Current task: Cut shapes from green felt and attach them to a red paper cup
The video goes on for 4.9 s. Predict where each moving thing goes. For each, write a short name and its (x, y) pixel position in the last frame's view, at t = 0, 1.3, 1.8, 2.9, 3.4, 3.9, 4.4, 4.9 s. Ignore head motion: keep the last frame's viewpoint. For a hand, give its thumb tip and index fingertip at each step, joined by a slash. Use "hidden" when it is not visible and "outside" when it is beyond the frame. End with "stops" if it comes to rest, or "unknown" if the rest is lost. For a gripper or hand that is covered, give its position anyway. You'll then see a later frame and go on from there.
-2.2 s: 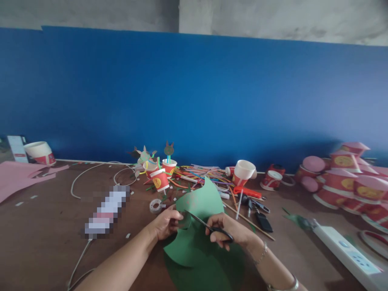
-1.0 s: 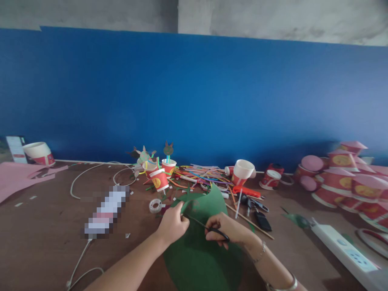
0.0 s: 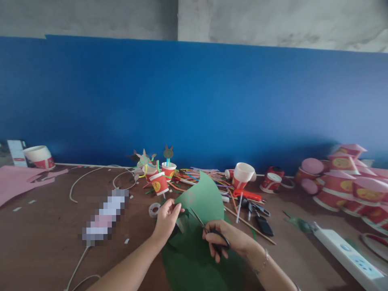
black-handled scissors: (206, 229) (200, 221) (200, 221) (203, 220) (207, 221) (211, 222) (213, 224) (212, 225)
large green felt sheet: (200, 209) (199, 197) (199, 196) (200, 199) (203, 205) (208, 212) (211, 233) (207, 246)
left hand: (182, 204)/(177, 209) (191, 209)/(189, 209) (189, 206)/(187, 210) (190, 211)/(193, 210) (192, 213)/(193, 213) (192, 214)/(185, 218) (192, 212)/(187, 219) (193, 216)/(190, 222)
right hand: (205, 237)/(205, 240) (194, 224)/(196, 226) (192, 225)/(196, 229) (197, 224)/(199, 227) (202, 226)/(205, 229) (206, 227)/(209, 230) (211, 230)/(213, 233) (211, 233)/(212, 236)

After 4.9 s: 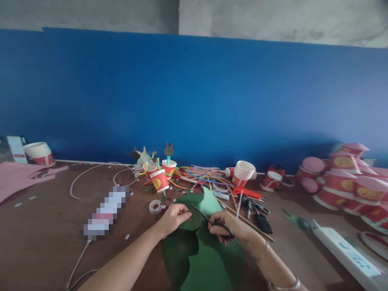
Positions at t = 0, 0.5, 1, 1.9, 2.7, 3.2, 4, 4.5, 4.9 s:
black-handled scissors: (212, 222) (216, 218) (207, 207) (199, 206) stops
large green felt sheet: (207, 242) (195, 236) stops
small green felt cutout: (191, 217) (190, 217) (194, 209) (188, 194) stops
left hand: (194, 214)/(190, 220) (191, 210)/(189, 212) (197, 209)/(195, 211) (189, 194)/(192, 196) (191, 195)/(192, 202) (193, 197)/(194, 204) (193, 197)/(195, 204) (192, 196)/(194, 203) (187, 193)/(191, 200)
right hand: (211, 231)/(212, 233) (211, 223)/(214, 225) (195, 205)/(199, 200) (193, 209)/(193, 210) (191, 210)/(197, 211) (192, 210)/(195, 210) (194, 210)/(197, 210) (193, 208)/(197, 211) (192, 207)/(196, 210)

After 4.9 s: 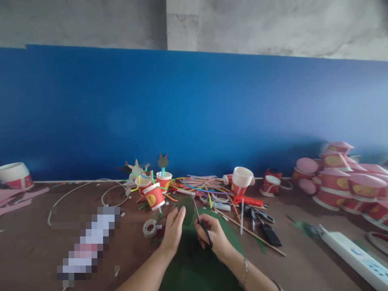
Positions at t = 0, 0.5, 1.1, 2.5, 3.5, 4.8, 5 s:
left hand: (185, 208)/(189, 216) (188, 209)/(191, 220) (188, 210)/(188, 222) (187, 208)/(186, 219) (186, 208)/(185, 218) (183, 207)/(181, 218) (183, 207)/(179, 219)

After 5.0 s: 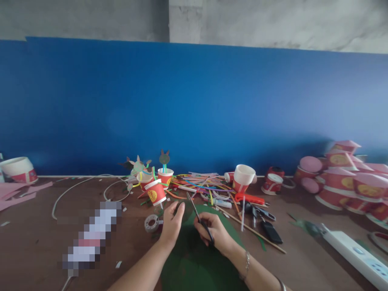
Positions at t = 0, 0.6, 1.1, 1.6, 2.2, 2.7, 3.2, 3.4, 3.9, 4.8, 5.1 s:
small green felt cutout: (184, 209) (185, 209) (190, 202) (186, 204) stops
left hand: (184, 204)/(180, 215) (186, 205)/(182, 215) (194, 208)/(194, 216) (191, 207)/(191, 217) (192, 207)/(191, 217) (191, 207)/(190, 216) (192, 207)/(194, 210) (191, 207)/(194, 209) (188, 205)/(187, 218) stops
right hand: (193, 224)/(196, 227) (193, 224)/(197, 229) (196, 217)/(199, 218) (193, 221)/(195, 220) stops

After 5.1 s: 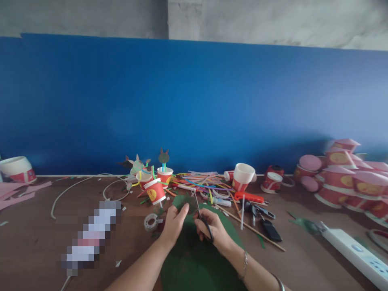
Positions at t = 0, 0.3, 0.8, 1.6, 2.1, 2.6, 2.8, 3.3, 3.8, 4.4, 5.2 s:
left hand: (188, 205)/(184, 217) (187, 204)/(184, 216) (188, 203)/(187, 210) (186, 202)/(187, 204) (187, 203)/(188, 205) (187, 203)/(189, 205) (187, 203)/(189, 205) (188, 203)/(188, 208) (192, 207)/(193, 213) (188, 204)/(187, 214) (187, 203)/(185, 215)

